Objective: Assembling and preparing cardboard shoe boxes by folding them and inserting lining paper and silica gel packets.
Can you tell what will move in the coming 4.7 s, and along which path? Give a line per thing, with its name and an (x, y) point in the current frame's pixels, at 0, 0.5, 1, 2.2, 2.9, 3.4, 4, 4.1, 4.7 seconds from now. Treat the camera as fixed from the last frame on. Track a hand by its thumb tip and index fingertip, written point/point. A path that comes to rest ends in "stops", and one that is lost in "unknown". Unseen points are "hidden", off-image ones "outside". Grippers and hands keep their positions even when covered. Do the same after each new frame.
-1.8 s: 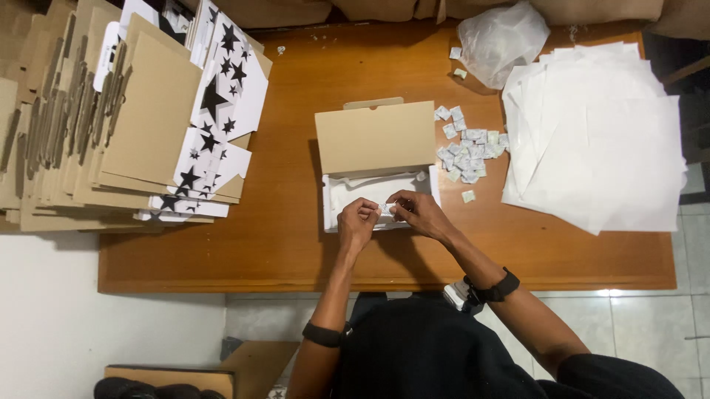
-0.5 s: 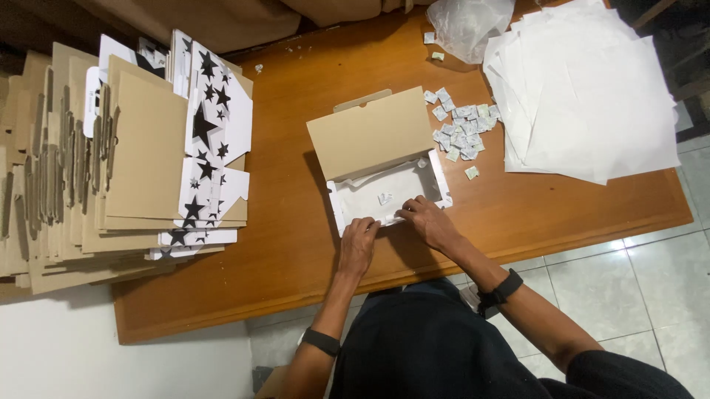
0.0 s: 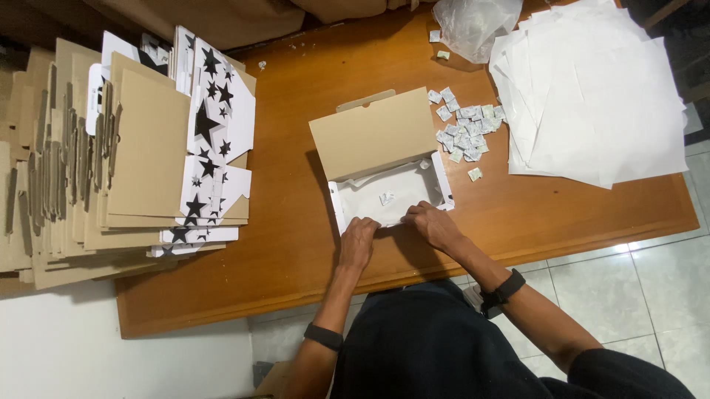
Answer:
star-patterned shoe box with lining paper: (384, 175) (383, 168) (384, 172) (393, 198) stops
left hand: (368, 232)/(376, 226) (346, 188)/(341, 183) (326, 175)/(311, 159) (338, 203)/(330, 190) (380, 229)/(385, 212) (380, 228)/(387, 218) (382, 232)/(385, 221) stops
right hand: (413, 220)/(405, 219) (422, 186)/(422, 171) (428, 154)/(439, 136) (439, 167)/(442, 164) (407, 226)/(406, 209) (411, 221)/(404, 213) (412, 230)/(396, 222) stops

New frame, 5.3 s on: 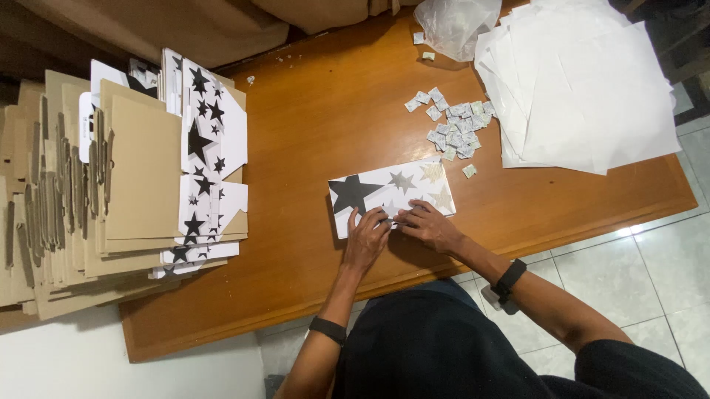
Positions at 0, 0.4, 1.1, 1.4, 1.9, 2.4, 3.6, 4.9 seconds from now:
star-patterned shoe box with lining paper: (392, 197) (393, 198) (396, 199) (395, 199) (394, 198) (404, 201) (352, 323) hidden
left hand: (388, 232)/(390, 226) (389, 234)/(390, 218) (393, 235)/(392, 222) (392, 234)/(392, 225) (399, 238)/(394, 216) (424, 240)/(417, 243) (407, 343)/(366, 356) unknown
right hand: (413, 232)/(398, 226) (415, 229)/(397, 219) (404, 230)/(401, 220) (399, 232)/(398, 217) (410, 239)/(401, 216) (461, 175)/(452, 161) (409, 288)/(381, 273) unknown

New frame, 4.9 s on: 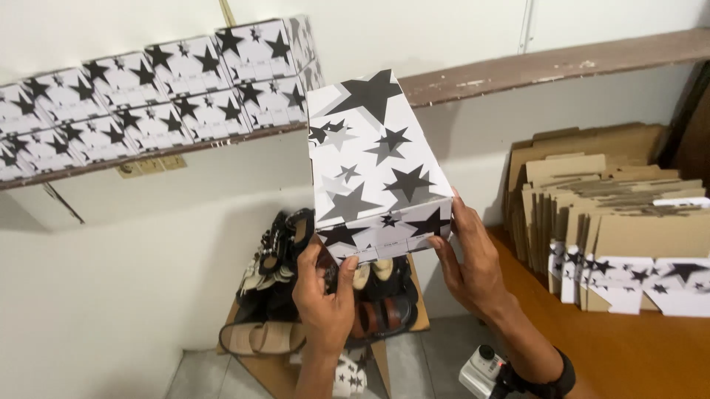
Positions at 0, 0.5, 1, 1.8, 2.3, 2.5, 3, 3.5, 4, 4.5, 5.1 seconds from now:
star-patterned shoe box with lining paper: (377, 168) (325, 96) (307, 84) (313, 86) (315, 92) (314, 94) (319, 102) (319, 102) hidden hidden hidden
left hand: (353, 260)/(327, 236) (302, 159)/(278, 130) (284, 124)/(261, 97) (322, 154)/(309, 121) (333, 152)/(315, 127) (336, 152)/(314, 128) (334, 176)/(320, 141) (372, 299)/(366, 268) (464, 370)/(465, 338) outside/(593, 361) (646, 340)/(628, 312)
right hand: (429, 239)/(453, 193) (357, 152)/(385, 95) (333, 120)/(358, 68) (324, 157)/(329, 118) (317, 163)/(335, 121) (314, 163)/(332, 121) (327, 181)/(340, 136) (413, 286)/(429, 244) outside/(591, 394) outside outside

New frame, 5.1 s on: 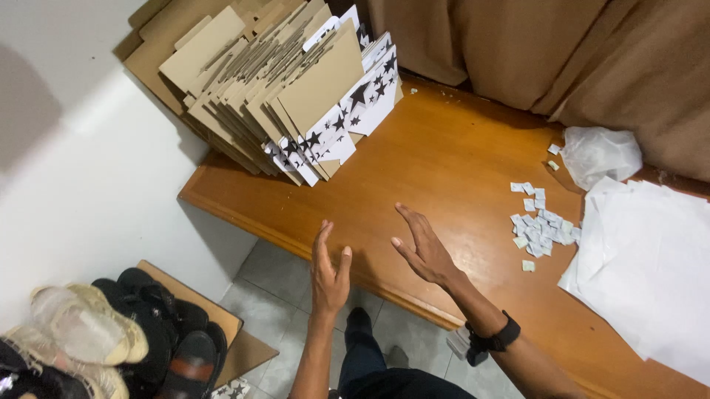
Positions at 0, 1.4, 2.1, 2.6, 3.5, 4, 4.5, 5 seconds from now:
star-patterned folding cardboard shoe box: (338, 102) (332, 68) (382, 101) (475, 127) (543, 230) (497, 206) (464, 195) (463, 194)
left hand: (347, 248)/(330, 225) (329, 155)/(317, 148) (364, 195)/(354, 151) (426, 198)/(423, 195) (457, 220)/(464, 199) (430, 209)/(432, 180) (417, 211)/(418, 176) (430, 219)/(429, 181)
right hand: (394, 240)/(400, 205) (334, 140)/(328, 126) (412, 111)/(417, 104) (500, 134)/(518, 110) (577, 245)/(575, 242) (521, 215)/(522, 215) (481, 199)/(485, 198) (457, 189)/(475, 194)

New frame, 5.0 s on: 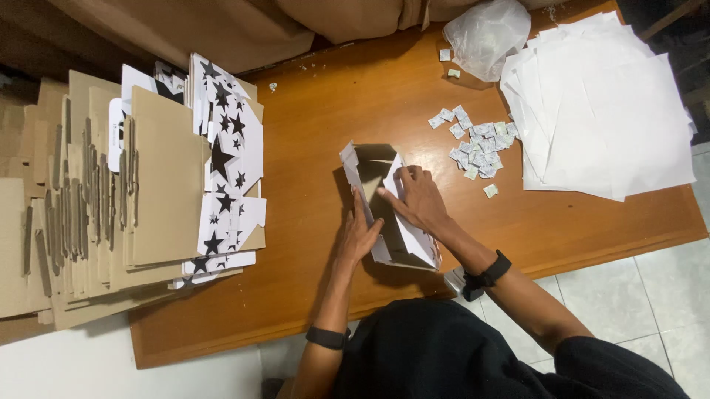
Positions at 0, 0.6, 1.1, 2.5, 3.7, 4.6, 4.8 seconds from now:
star-patterned folding cardboard shoe box: (389, 207) (404, 205) (406, 214) (403, 208) (405, 204) (408, 211) (409, 210)
left hand: (382, 222)/(354, 188) (376, 224)/(357, 189) (380, 236)/(366, 190) (398, 219)/(392, 192) (401, 232)/(391, 202) (410, 233)/(397, 199) (412, 232)/(401, 199)
right hand: (382, 190)/(401, 176) (390, 197)/(404, 163) (390, 199)/(420, 164) (406, 198)/(430, 159) (413, 214)/(437, 167) (432, 225)/(433, 204) (434, 290)/(430, 261)

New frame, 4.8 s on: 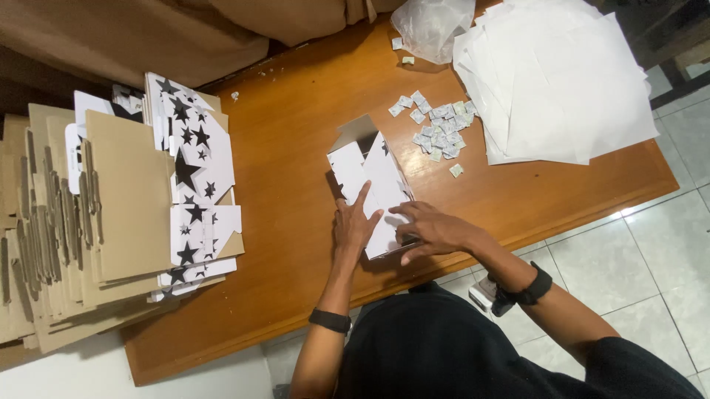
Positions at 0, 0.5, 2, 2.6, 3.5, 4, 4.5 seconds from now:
left hand: (382, 213)/(368, 182) (382, 206)/(367, 180) (380, 206)/(364, 176) (386, 204)/(367, 179) (386, 201)/(371, 176) stops
right hand: (402, 266)/(399, 240) (400, 220)/(411, 214) (388, 227)/(412, 175) (379, 141)/(384, 103) (393, 159)/(376, 163) (398, 165)/(377, 161) (384, 179)/(380, 160)

